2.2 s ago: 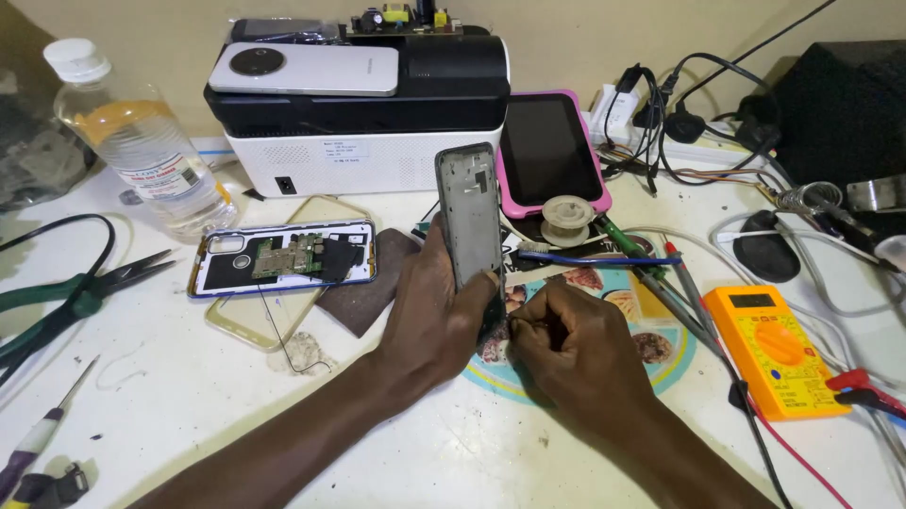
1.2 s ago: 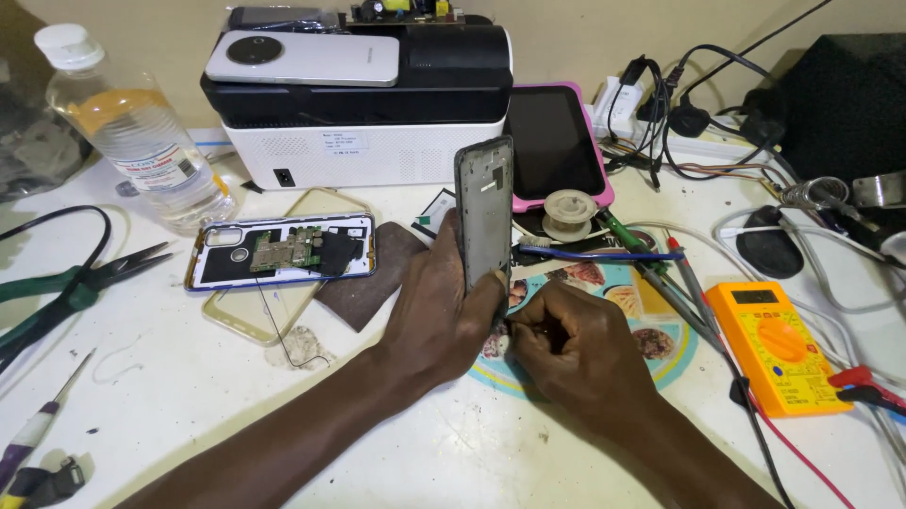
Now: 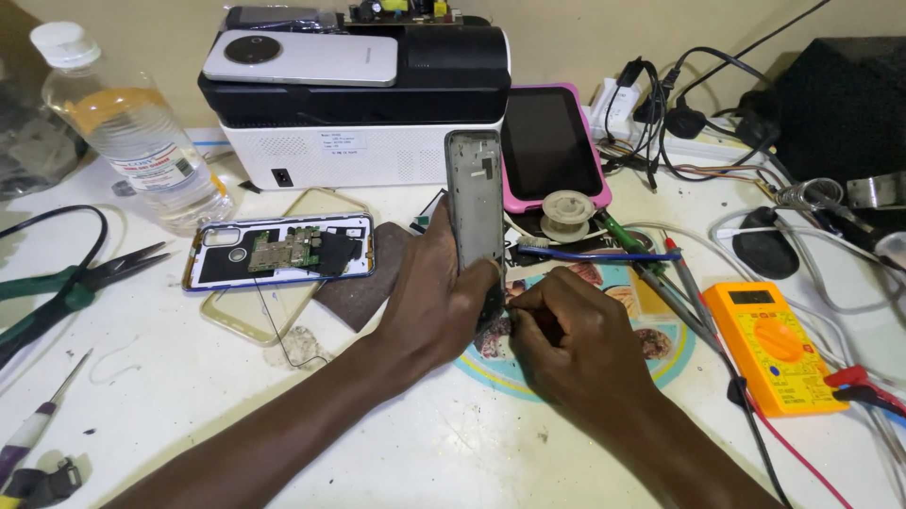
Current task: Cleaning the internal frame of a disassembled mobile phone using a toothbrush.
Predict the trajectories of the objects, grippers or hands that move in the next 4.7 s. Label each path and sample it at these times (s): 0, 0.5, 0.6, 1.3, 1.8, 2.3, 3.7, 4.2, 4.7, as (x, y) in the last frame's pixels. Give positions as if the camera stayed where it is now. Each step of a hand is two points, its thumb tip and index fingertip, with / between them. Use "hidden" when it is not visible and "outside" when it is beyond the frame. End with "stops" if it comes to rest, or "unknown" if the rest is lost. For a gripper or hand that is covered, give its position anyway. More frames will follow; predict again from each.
grey and black phone inner frame: (478, 230) (475, 229) (469, 228) (481, 190) (494, 187) (562, 208) (482, 232) (492, 235) (496, 236)
small thin metal scraping tool: (507, 308) (516, 285) (523, 266) hidden hidden hidden (505, 309) (500, 306) (501, 303)
left hand: (486, 262)/(485, 239) (479, 261)/(482, 240) (482, 260)/(490, 220) (527, 212)/(480, 264) (549, 213)/(519, 279) (543, 268)/(588, 220) (450, 180)/(526, 259) (486, 183)/(527, 243) (493, 183)/(535, 243)
right hand: (522, 318)/(524, 325) (532, 289)/(529, 296) (541, 271)/(532, 263) (581, 258)/(565, 292) (618, 255)/(602, 273) (661, 228)/(661, 224) (521, 321)/(514, 317) (516, 311)/(514, 312) (516, 307)/(513, 307)

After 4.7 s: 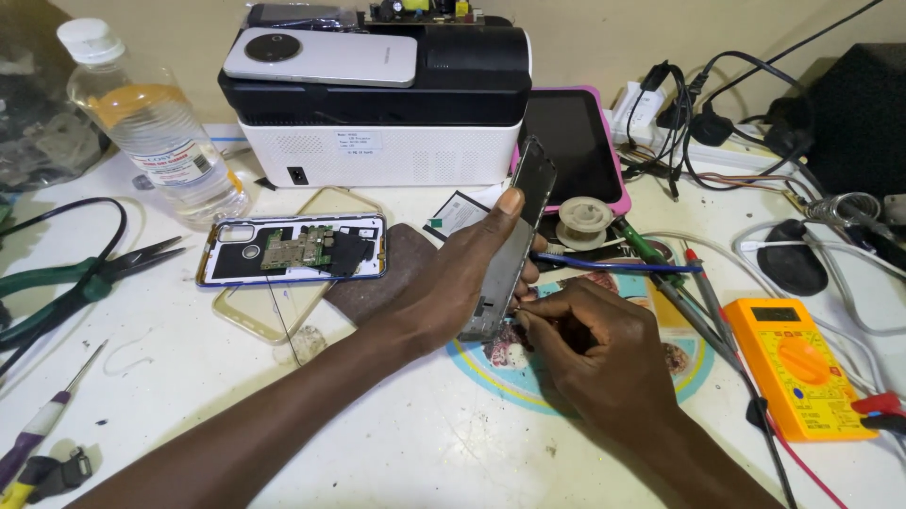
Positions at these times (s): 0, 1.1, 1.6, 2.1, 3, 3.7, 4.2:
small thin metal scraping tool: (512, 314) (510, 320) (505, 330) (510, 321) (506, 332) stops
right hand: (528, 319)/(524, 319) (524, 334)/(527, 349) (520, 348)/(530, 369) (522, 334)/(527, 345) (513, 347)/(536, 367) (521, 346)/(529, 361) (519, 350)/(533, 367)

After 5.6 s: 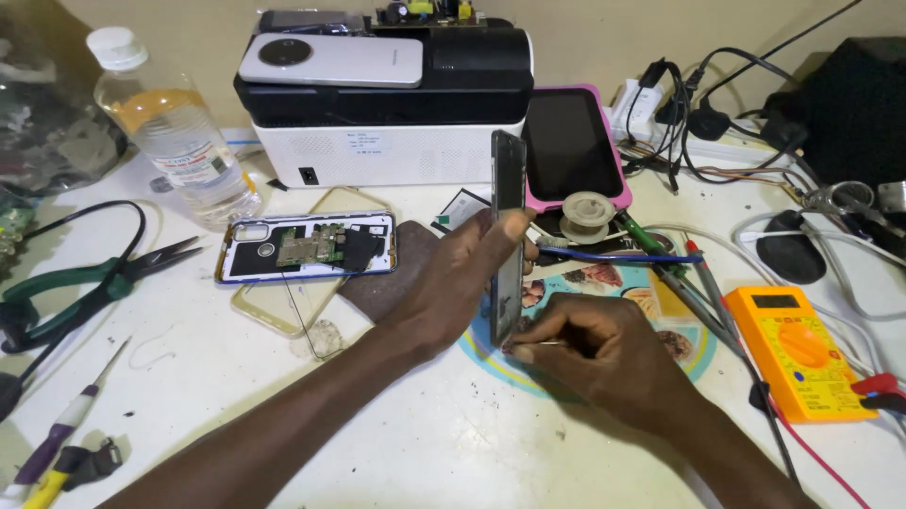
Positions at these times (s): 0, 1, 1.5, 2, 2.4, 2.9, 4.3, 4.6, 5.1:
small thin metal scraping tool: (510, 349) (543, 305) (546, 305) hidden hidden hidden (549, 295) (549, 296) hidden
left hand: (512, 217)/(540, 235) (520, 259)/(532, 230) (534, 344)/(556, 264) (538, 314)/(552, 253) (538, 305)/(552, 250) (541, 319)/(554, 256) (537, 314)/(551, 241) (540, 330)/(549, 255) (539, 319)/(549, 272)
right hand: (519, 350)/(519, 352) (555, 322)/(555, 327) (560, 322)/(569, 338) (554, 320)/(565, 329) (559, 321)/(571, 335) (554, 327)/(569, 340) (562, 306)/(573, 317) (560, 309)/(573, 323) (561, 300)/(565, 306)

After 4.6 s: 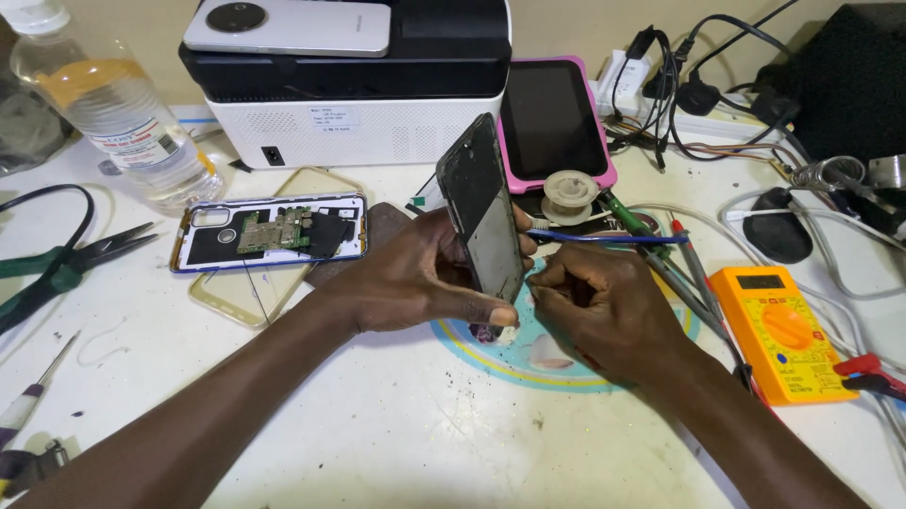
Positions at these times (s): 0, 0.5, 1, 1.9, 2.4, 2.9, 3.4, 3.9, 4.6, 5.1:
left hand: (513, 317)/(526, 238) (512, 306)/(525, 255) (513, 304)/(526, 254) (514, 320)/(524, 242) (514, 324)/(517, 239) (516, 322)/(497, 263) (517, 321)/(504, 263) (515, 322)/(501, 260) (514, 322)/(481, 259) (514, 331)/(466, 264)
right hand: (539, 294)/(552, 308) (540, 284)/(545, 291) (541, 287)/(544, 294) (537, 299)/(548, 310) (543, 311)/(556, 323) (539, 296)/(544, 304) (538, 298)/(547, 309) (538, 299)/(550, 311) (537, 301)/(553, 315) (538, 308)/(553, 320)

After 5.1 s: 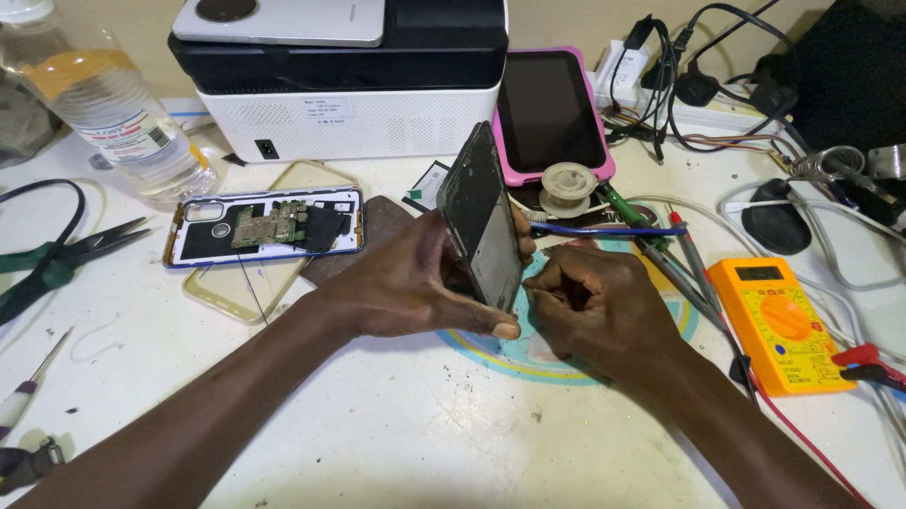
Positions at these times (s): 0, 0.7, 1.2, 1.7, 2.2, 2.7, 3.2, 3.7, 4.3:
small thin metal scraping tool: hidden (516, 313) (517, 335) (508, 348) (524, 282) (526, 279) hidden hidden (518, 332)
left hand: (512, 323)/(463, 258) (505, 325)/(467, 246) (506, 325)/(466, 223) (505, 325)/(464, 237) (505, 328)/(485, 222) (513, 330)/(519, 245) (513, 330)/(517, 258) (514, 330)/(444, 283) (508, 330)/(470, 225)
right hand: (535, 301)/(551, 313) (520, 324)/(541, 343) (518, 344)/(544, 357) (514, 351)/(541, 371) (532, 303)/(539, 310) (532, 296)/(536, 303) (532, 291)/(538, 302) (535, 300)/(551, 314) (516, 344)/(544, 361)

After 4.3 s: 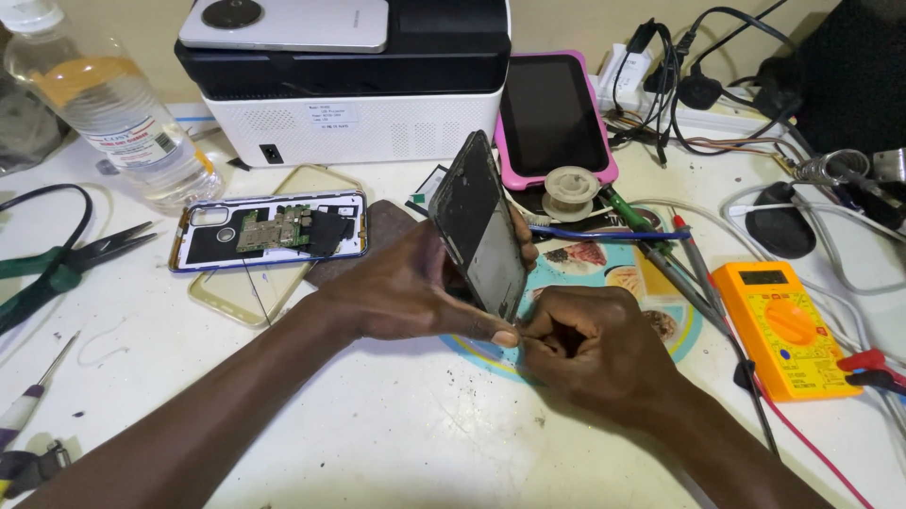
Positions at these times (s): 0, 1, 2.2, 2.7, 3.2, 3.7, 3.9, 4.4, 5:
grey and black phone inner frame: (480, 233) (474, 282) (487, 322) (481, 298) (479, 248) (531, 220) (538, 257) (452, 296) (451, 291)
small thin metal scraping tool: (521, 335) (541, 291) (530, 310) (532, 300) (545, 281) (549, 269) (551, 264) (555, 252) (547, 267)
left hand: (512, 333)/(473, 228) (529, 313)/(510, 219) (510, 262)/(551, 261) (511, 330)/(554, 222) (529, 311)/(538, 211) (502, 275)/(523, 244) (487, 261)/(553, 224) (501, 221)/(545, 298) (500, 211)/(538, 302)
right hand: (519, 347)/(547, 364) (560, 305)/(571, 317) (534, 327)/(557, 342) (535, 313)/(554, 328) (553, 291)/(562, 297) (612, 240)/(615, 226) (606, 248)/(615, 238) (586, 249)/(576, 232) (559, 279)/(552, 266)

